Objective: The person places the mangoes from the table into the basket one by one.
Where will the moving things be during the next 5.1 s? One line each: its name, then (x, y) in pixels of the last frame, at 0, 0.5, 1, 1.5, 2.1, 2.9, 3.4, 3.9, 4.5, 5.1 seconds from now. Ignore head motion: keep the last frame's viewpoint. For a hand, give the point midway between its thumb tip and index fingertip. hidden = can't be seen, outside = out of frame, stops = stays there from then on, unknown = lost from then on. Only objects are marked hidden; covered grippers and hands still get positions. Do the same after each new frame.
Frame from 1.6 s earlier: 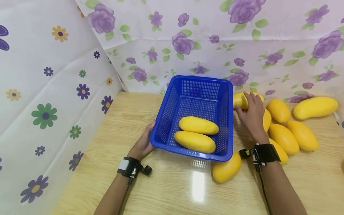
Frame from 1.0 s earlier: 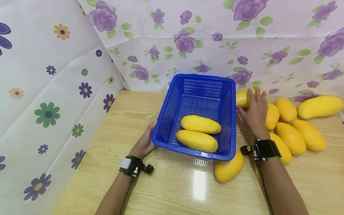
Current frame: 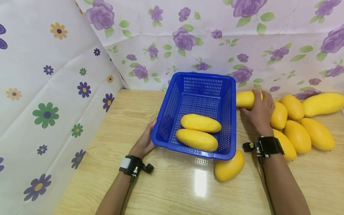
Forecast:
long yellow mango: (249, 99) (251, 100) (251, 99) (252, 96) (254, 91) (252, 89) (250, 88) (248, 88) stops
right hand: (243, 99) (247, 99) (248, 99) (251, 97) (251, 93) (250, 91) (249, 91) (246, 91) stops

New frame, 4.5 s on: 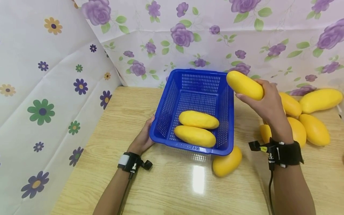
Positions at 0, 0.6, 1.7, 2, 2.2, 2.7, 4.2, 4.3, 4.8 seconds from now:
long yellow mango: (245, 85) (243, 86) (229, 91) (222, 94) (219, 95) (216, 95) (200, 105) stops
right hand: (243, 88) (241, 88) (227, 92) (221, 94) (218, 94) (214, 94) (199, 105) stops

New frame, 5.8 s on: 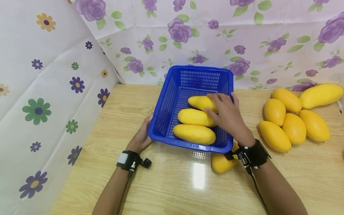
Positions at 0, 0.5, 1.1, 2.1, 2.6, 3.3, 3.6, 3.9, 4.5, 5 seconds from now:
right hand: (204, 103) (204, 106) (204, 106) (213, 102) (223, 99) (233, 97) (236, 96) (239, 95) (245, 94) (255, 93)

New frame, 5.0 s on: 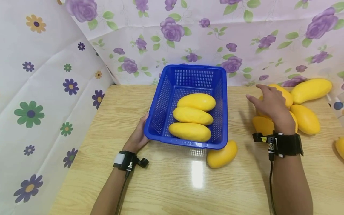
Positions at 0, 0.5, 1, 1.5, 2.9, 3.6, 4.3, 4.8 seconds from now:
right hand: (248, 90) (255, 89) (259, 90) (266, 88) (273, 88) stops

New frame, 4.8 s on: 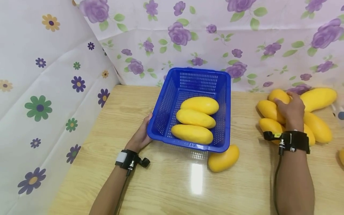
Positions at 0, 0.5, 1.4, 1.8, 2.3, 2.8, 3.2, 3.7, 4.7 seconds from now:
orange-yellow oval mango: (280, 99) (280, 98) (283, 86) (268, 78) (257, 77) (246, 84) (228, 92) (219, 98) (205, 115)
right hand: (278, 95) (277, 94) (279, 83) (266, 76) (254, 76) (242, 81) (224, 89) (214, 96) (199, 113)

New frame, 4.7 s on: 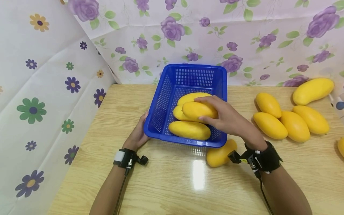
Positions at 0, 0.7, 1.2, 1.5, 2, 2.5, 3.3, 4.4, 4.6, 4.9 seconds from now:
right hand: (195, 110) (196, 113) (198, 113) (197, 112) (199, 109) (215, 97) (236, 88) (255, 88) (257, 88) (259, 89)

